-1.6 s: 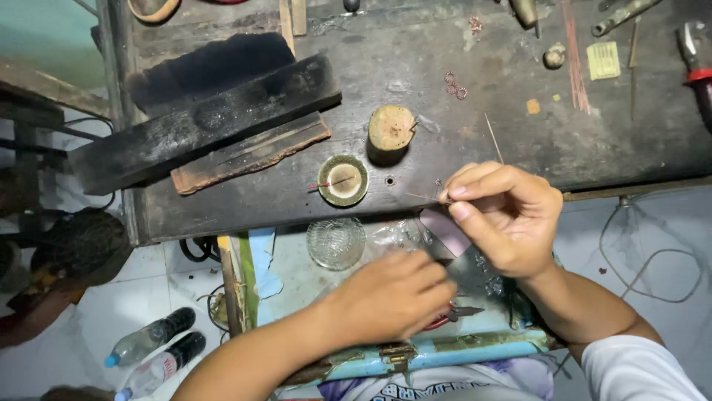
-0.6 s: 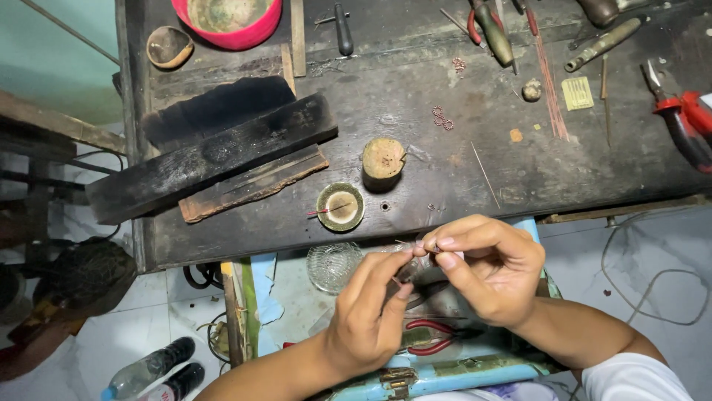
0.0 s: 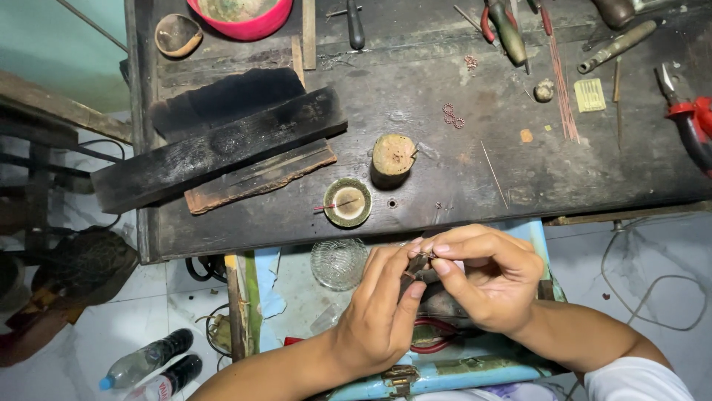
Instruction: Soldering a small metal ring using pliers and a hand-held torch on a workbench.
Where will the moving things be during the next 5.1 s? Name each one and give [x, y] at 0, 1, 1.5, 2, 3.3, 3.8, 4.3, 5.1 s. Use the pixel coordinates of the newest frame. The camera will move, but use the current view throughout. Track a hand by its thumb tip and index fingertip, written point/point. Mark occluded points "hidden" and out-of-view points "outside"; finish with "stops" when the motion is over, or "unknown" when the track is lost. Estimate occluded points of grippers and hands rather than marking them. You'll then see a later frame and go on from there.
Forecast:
small pliers with worn reddish handles: [415, 268] [414, 269] [407, 259] [402, 257] [376, 249] [396, 280] [401, 304] [396, 321]
thin short wire: hidden hidden [397, 234] [393, 230] hidden [413, 273] [418, 305] [412, 323]
small copper ring piece: [426, 254] [424, 256] [419, 238] [418, 231] [416, 208] stops
left hand: [414, 286]/[418, 246] [415, 286]/[417, 247] [412, 279]/[415, 242] [412, 273]/[410, 248] [401, 254]/[386, 256] [400, 277]/[403, 273] [424, 308]/[406, 303] [417, 321]/[404, 320]
right hand: [439, 260]/[442, 257] [435, 261]/[441, 258] [427, 245]/[429, 240] [420, 246]/[425, 225] [416, 218]/[415, 203] [418, 277]/[422, 259] [424, 312]/[426, 294] [421, 336]/[420, 318]

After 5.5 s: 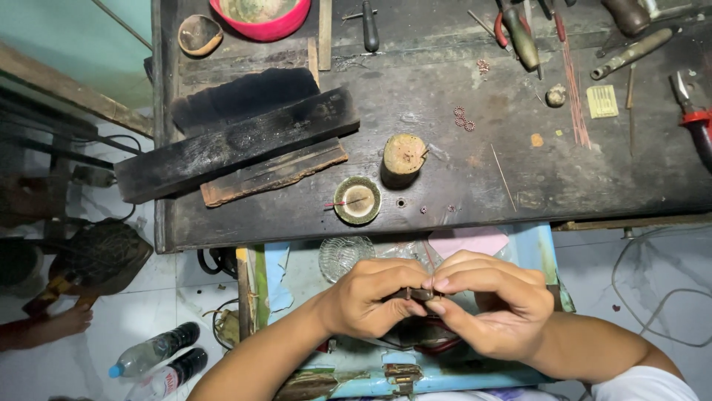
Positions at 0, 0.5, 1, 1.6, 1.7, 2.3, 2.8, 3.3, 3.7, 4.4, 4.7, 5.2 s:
small pliers with worn reddish handles: [413, 294] [407, 299] [405, 300] [404, 297] [405, 298] [405, 294] [455, 348] [437, 349] stops
dark metal scissors: [435, 295] [435, 295] [435, 295] [435, 295] [435, 295] [435, 295] [435, 295] [424, 304] [438, 283] [439, 277] [436, 276] [432, 277]
thin short wire: [429, 278] [420, 286] [420, 290] [419, 286] [418, 285] [418, 279] [448, 203] [473, 203] [490, 206] [470, 225] stops
left hand: [421, 309]/[431, 289] [416, 312]/[418, 297] [417, 314]/[420, 306] [418, 310]/[420, 303] [418, 312]/[424, 295] [418, 307]/[419, 299] [452, 363]/[440, 343] [378, 316]/[387, 310] [419, 321]/[413, 309] [425, 316]/[411, 313] [423, 313]/[414, 308] [421, 312]/[414, 308]
right hand: [431, 300]/[442, 285] [425, 308]/[430, 290] [425, 310]/[430, 280] [427, 304]/[429, 290] [423, 306]/[431, 274] [427, 300]/[429, 286] [452, 214]/[458, 207] [476, 200]/[479, 191] [495, 212]/[502, 200] [475, 234]/[484, 228] stops

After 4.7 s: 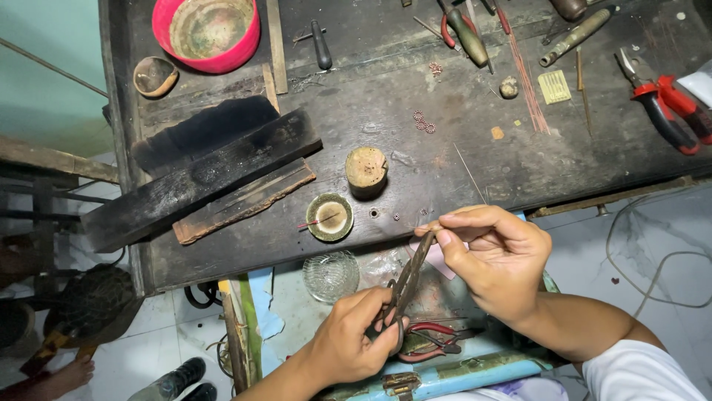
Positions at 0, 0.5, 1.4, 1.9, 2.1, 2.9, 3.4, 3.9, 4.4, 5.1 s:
dark metal scissors: [405, 284] [405, 285] [416, 310] [401, 320] stops
thin short wire: [433, 227] [432, 228] hidden hidden hidden hidden hidden hidden [400, 252] [362, 223]
left hand: [403, 320]/[395, 317] [402, 320]/[395, 316] [396, 334]/[382, 327] [644, 327]/[616, 305] unknown
right hand: [439, 235]/[444, 228] [439, 236]/[444, 228] [447, 178]/[448, 150] [430, 185]/[415, 174] [426, 188]/[411, 178] [411, 184]/[411, 167] [411, 235]/[420, 206] [411, 252]/[422, 222] [404, 250]/[412, 236] [397, 218]/[393, 203]

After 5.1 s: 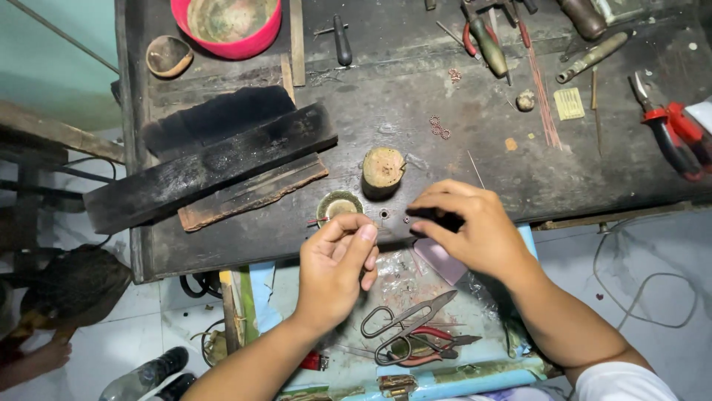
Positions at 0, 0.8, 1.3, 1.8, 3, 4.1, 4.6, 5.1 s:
thin short wire: [380, 226] [398, 258] [401, 262] [400, 266] hidden hidden hidden hidden
small copper ring piece: [406, 219] [407, 257] [409, 263] [408, 269] [409, 277] [410, 274] [411, 278] [412, 285]
left hand: [371, 231]/[376, 230] [397, 268]/[395, 271] [399, 271]/[396, 276] [398, 269]/[397, 275] [397, 275]/[397, 283] [398, 279]/[400, 282] stops
right hand: [414, 224]/[411, 209] [410, 260]/[410, 249] [411, 265]/[413, 256] [409, 269]/[410, 261] [418, 281]/[417, 276] [417, 277]/[419, 272] [418, 277]/[418, 277] [418, 291]/[417, 284]

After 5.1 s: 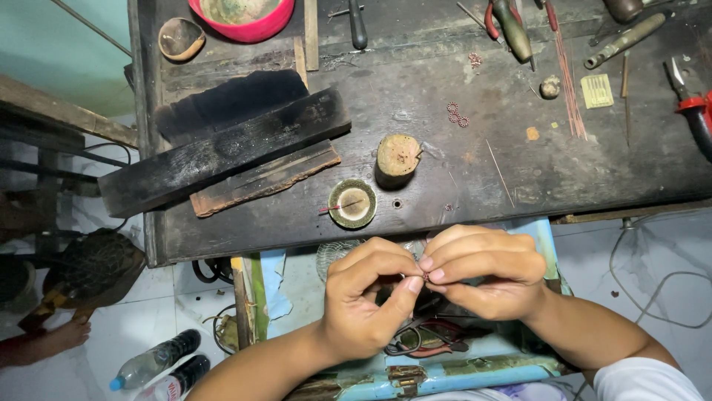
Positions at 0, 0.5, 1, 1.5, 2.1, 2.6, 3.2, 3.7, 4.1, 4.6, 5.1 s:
left hand: [415, 275]/[420, 276] [417, 276]/[420, 276] [413, 273]/[412, 272] [422, 277]/[412, 259] stops
right hand: [433, 284]/[433, 276] [433, 280]/[433, 272] [425, 267]/[425, 259] [432, 262]/[428, 257] [431, 265]/[430, 260] stops

